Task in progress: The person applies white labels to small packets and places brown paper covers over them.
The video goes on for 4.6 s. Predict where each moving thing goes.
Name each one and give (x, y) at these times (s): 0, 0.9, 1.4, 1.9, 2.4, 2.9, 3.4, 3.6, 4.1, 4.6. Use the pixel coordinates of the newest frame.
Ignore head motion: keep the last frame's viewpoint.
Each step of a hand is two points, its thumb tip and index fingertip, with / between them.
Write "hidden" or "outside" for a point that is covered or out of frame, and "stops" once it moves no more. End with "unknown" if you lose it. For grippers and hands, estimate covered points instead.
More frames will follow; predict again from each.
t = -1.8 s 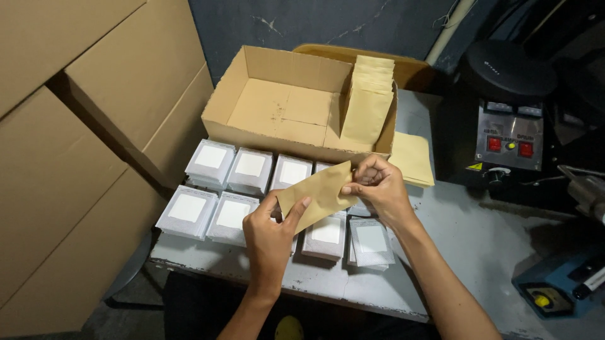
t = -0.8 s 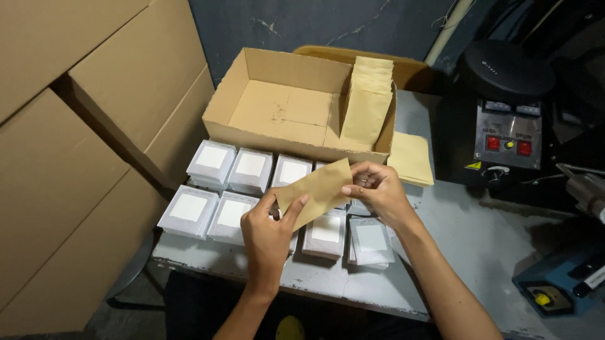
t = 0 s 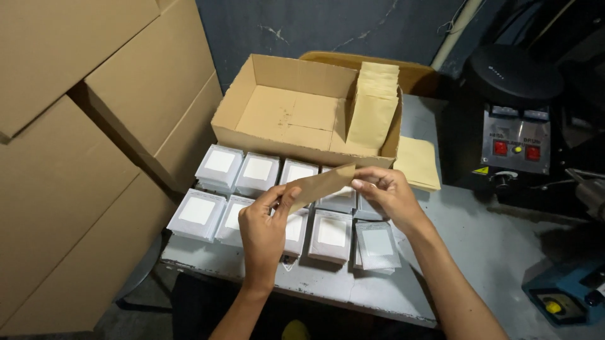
brown paper pouch: (320, 186) (326, 187) (331, 183) (334, 177) (326, 191) (333, 174) (275, 206) (269, 208) (252, 213) (266, 218)
left hand: (298, 194)/(294, 185) (299, 182)/(304, 189) (304, 196)/(299, 190) (303, 201)/(297, 191) (295, 190)/(293, 188) (289, 194)/(274, 174) (285, 223)/(244, 167) (279, 221)/(245, 174) (254, 226)/(228, 183) (267, 231)/(242, 189)
right hand: (353, 183)/(345, 179) (354, 178)/(349, 188) (364, 178)/(349, 170) (370, 171)/(360, 175) (368, 179)/(353, 180) (369, 176)/(356, 168) (294, 260)/(290, 225) (297, 266)/(298, 229) (368, 255)/(391, 236) (370, 256)/(377, 252)

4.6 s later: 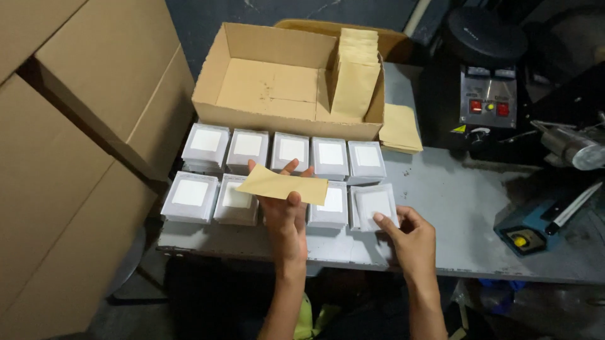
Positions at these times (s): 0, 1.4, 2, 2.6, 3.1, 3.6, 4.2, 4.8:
brown paper pouch: (284, 187) (314, 175) (322, 174) (362, 167) (335, 144) (357, 109) (365, 82) (359, 86)
left hand: (292, 196)/(251, 162) (325, 175)/(287, 150) (327, 174)/(302, 151) (301, 168)/(314, 160) (322, 133)/(322, 135) (345, 92)/(342, 94) (349, 69)/(350, 70) (335, 82)/(342, 77)
right hand: (377, 216)/(382, 211) (374, 204)/(374, 197) (360, 199)/(365, 183) (373, 168)/(378, 162) (357, 160)/(356, 146) (380, 151)/(381, 121) (385, 68)/(389, 62) (381, 79)/(385, 73)

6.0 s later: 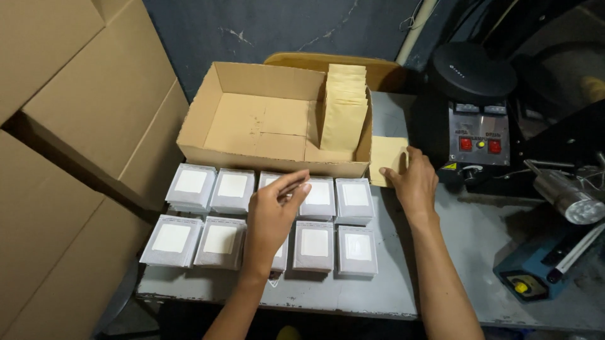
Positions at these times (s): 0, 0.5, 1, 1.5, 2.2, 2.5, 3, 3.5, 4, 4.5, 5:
brown paper pouch: (389, 159) (388, 156) (403, 143) (325, 198) (303, 219) (300, 222) (294, 227) (294, 229) (291, 235) (293, 233) (292, 230)
left hand: (311, 186)/(309, 171) (324, 215)/(323, 200) (322, 226)/(322, 210) (311, 221)/(307, 207) (290, 236)/(276, 222) (281, 239)/(271, 235) (275, 238)/(274, 235) (276, 241)/(275, 239) (266, 246)/(273, 252) (288, 252)/(277, 256) (288, 248)/(281, 253)
right hand: (383, 170)/(409, 148) (371, 169)/(406, 145) (414, 144)/(414, 150) (337, 200)/(343, 182) (348, 184)/(329, 175) (327, 206)/(326, 182) (327, 212)/(335, 194) (326, 216)/(328, 202) (327, 211)/(329, 214) (324, 215)/(332, 216) (334, 221)/(315, 213)

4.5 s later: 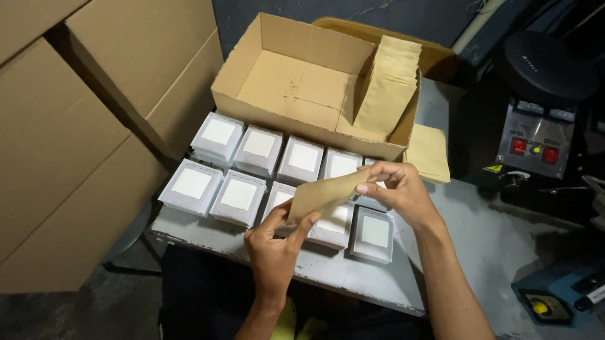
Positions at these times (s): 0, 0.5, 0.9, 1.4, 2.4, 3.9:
brown paper pouch: (327, 195) (326, 192) (329, 191) (323, 197) (325, 204) (341, 184)
left hand: (312, 216)/(300, 219) (314, 213)/(305, 217) (310, 212)/(284, 239) (293, 208)/(294, 208) (281, 206)/(284, 198) (297, 217)/(278, 185)
right hand: (357, 187)/(365, 190) (369, 194)/(348, 183) (368, 179)/(349, 182) (361, 199)/(334, 193) (363, 201)/(379, 216) (365, 199)/(355, 198)

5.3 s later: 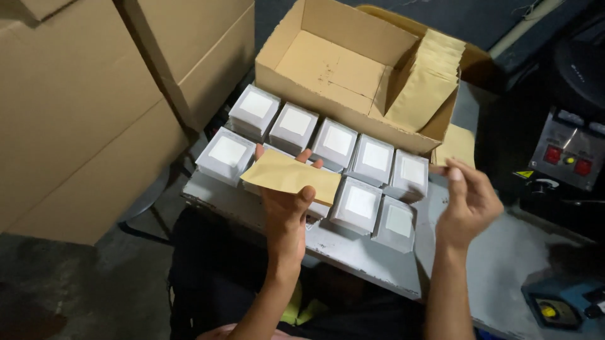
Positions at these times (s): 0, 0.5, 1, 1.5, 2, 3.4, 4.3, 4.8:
brown paper pouch: (292, 178) (298, 179) (303, 180) (316, 189) (316, 191) (324, 196) (339, 205) (391, 197)
white filter packet: (396, 224) (397, 223) (416, 223) (391, 233) (387, 226) (370, 226) hidden hidden
left hand: (310, 190)/(258, 148) (316, 191)/(269, 148) (313, 192)/(277, 151) (319, 201)/(292, 156) (315, 206)/(290, 155) (322, 205)/(301, 163) (307, 194)/(336, 180) (346, 205)/(348, 195)
right hand: (454, 168)/(452, 160) (391, 231)/(417, 223) (410, 234)/(429, 229) (392, 240)/(403, 238) (393, 229)/(391, 228) (381, 231)/(377, 224) (357, 238)/(398, 210) (420, 191)/(419, 192)

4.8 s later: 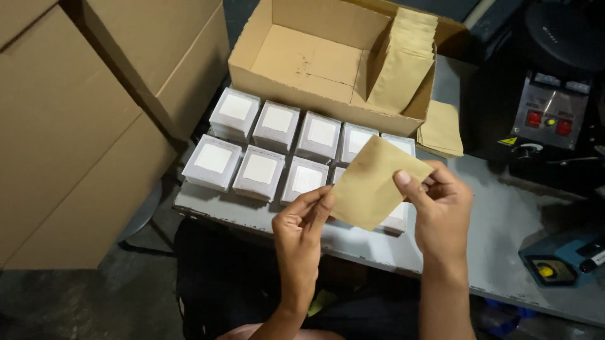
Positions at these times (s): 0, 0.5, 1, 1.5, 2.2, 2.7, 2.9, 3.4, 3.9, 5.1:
brown paper pouch: (376, 183) (388, 165) (417, 71) (406, 79) (412, 79) (407, 80) stops
brown paper pouch: (441, 127) (441, 127) (441, 127) (441, 127) (441, 127) (441, 127) (441, 124) (453, 119) (442, 124) (358, 164)
left hand: (330, 198)/(333, 187) (376, 145)/(375, 136) (409, 44)/(411, 42) (390, 64)/(394, 57) (391, 62)/(395, 46) (374, 166)/(372, 151) (366, 190)/(367, 174) (359, 196)/(359, 180) (379, 193)/(371, 169) (342, 164)/(340, 165)
right hand: (402, 174)/(402, 175) (415, 142)/(414, 144) (451, 51)/(457, 41) (441, 70)/(440, 58) (461, 84)/(471, 71) (431, 135)/(464, 120) (430, 135)/(464, 120) (456, 131)/(503, 98) (437, 139)/(446, 116) (401, 155)/(405, 134)

